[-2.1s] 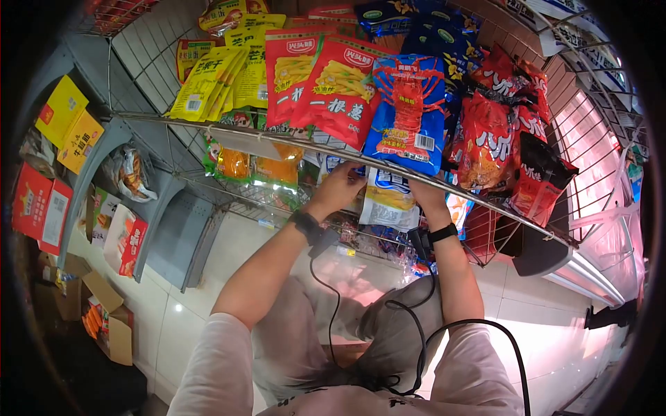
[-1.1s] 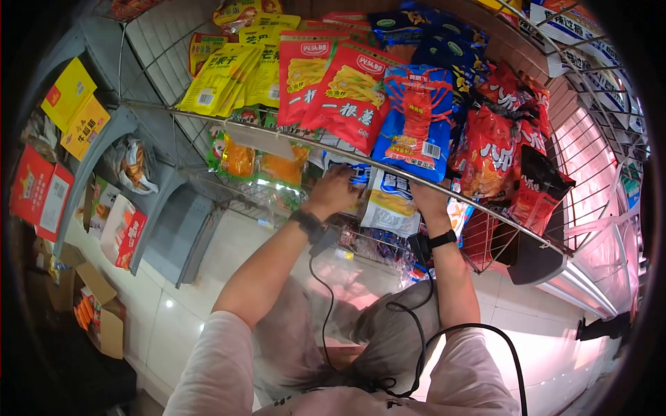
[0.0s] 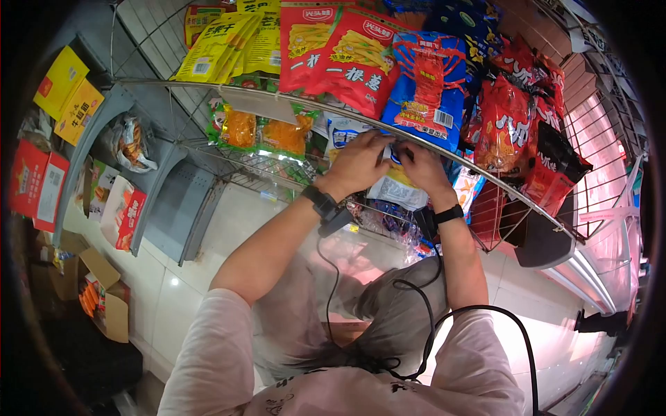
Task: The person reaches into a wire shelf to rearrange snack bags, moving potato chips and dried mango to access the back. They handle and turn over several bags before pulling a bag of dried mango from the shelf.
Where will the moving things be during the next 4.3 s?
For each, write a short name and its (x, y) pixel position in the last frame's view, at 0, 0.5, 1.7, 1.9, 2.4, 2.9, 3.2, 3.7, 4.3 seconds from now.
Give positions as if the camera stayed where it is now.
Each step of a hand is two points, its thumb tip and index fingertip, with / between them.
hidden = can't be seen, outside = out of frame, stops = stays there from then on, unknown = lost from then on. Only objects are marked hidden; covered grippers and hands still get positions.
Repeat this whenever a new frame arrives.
left hand: (384, 163)/(385, 138) (384, 182)/(391, 157) (381, 180)/(390, 158) (383, 178)/(393, 161) (384, 170)/(389, 158) (378, 174)/(384, 162) (378, 173)/(383, 162) (381, 175)/(381, 169) (382, 177)/(381, 172)
right hand: (405, 151)/(401, 144) (407, 149)/(405, 142) (424, 144)/(429, 137) (425, 143)/(431, 136) (425, 142)/(430, 140) (418, 147)/(423, 144) (417, 146)/(420, 141) (413, 151)/(417, 139) (411, 152)/(418, 141)

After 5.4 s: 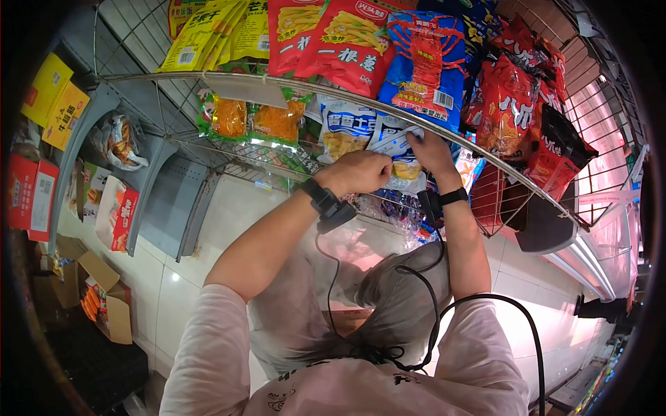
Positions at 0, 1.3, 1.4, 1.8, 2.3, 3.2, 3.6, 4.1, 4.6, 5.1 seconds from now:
left hand: (387, 176)/(385, 172) (384, 183)/(383, 180) (384, 183)/(383, 179) (382, 181)/(380, 179) (382, 181)/(379, 180) (378, 176)/(374, 174) (381, 168)/(378, 164) (386, 181)/(395, 161) (386, 174)/(391, 159) (365, 180)/(359, 177)
right hand: (408, 135)/(413, 122) (406, 132)/(411, 121) (406, 132)/(411, 121) (402, 136)/(411, 118) (401, 135)/(411, 118) (406, 129)/(413, 119) (411, 128)/(418, 120) (431, 136)/(437, 131) (435, 133)/(441, 135) (400, 174)/(420, 160)

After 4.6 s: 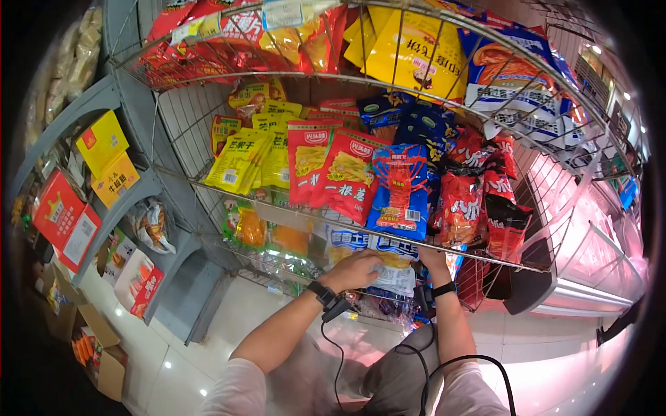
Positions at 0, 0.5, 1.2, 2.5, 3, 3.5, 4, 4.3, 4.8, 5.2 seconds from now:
left hand: (377, 275)/(381, 263) (362, 282)/(357, 281) (361, 281)/(357, 279) (360, 304)/(356, 292) (359, 307)/(357, 290) (359, 306)/(357, 293) (361, 312)/(360, 294) (363, 308)/(363, 294) (347, 296)/(349, 290) (352, 298)/(351, 292)
right hand: (417, 238)/(422, 239) (389, 274)/(405, 261) (368, 294)/(375, 289) (368, 302)/(369, 293) (369, 305)/(372, 293) (374, 308)/(375, 300) (377, 312)/(378, 305) (380, 313)/(384, 308) (389, 307)/(386, 300) (386, 302)/(384, 297)

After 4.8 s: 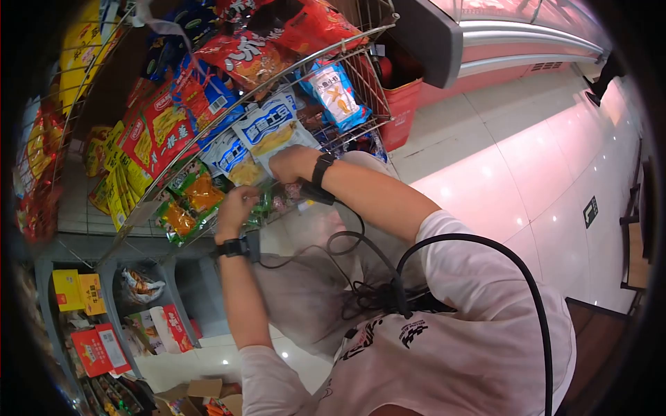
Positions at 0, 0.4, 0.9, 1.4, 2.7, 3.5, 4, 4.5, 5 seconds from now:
left hand: (255, 198)/(256, 191) (255, 197)/(254, 192) (252, 198)/(250, 194) (249, 183)/(247, 179) (255, 177)/(247, 174) (247, 175)/(235, 165) (242, 179)/(228, 175) (239, 177)/(225, 173) (233, 174)/(218, 171)
right hand: (289, 177)/(286, 172) (285, 175)/(283, 172) (282, 193)/(285, 183) (270, 167)/(274, 156) (265, 138)/(267, 129) (262, 131)/(263, 124) (273, 133)/(284, 116) (274, 130)/(279, 120) (280, 124)/(285, 114)

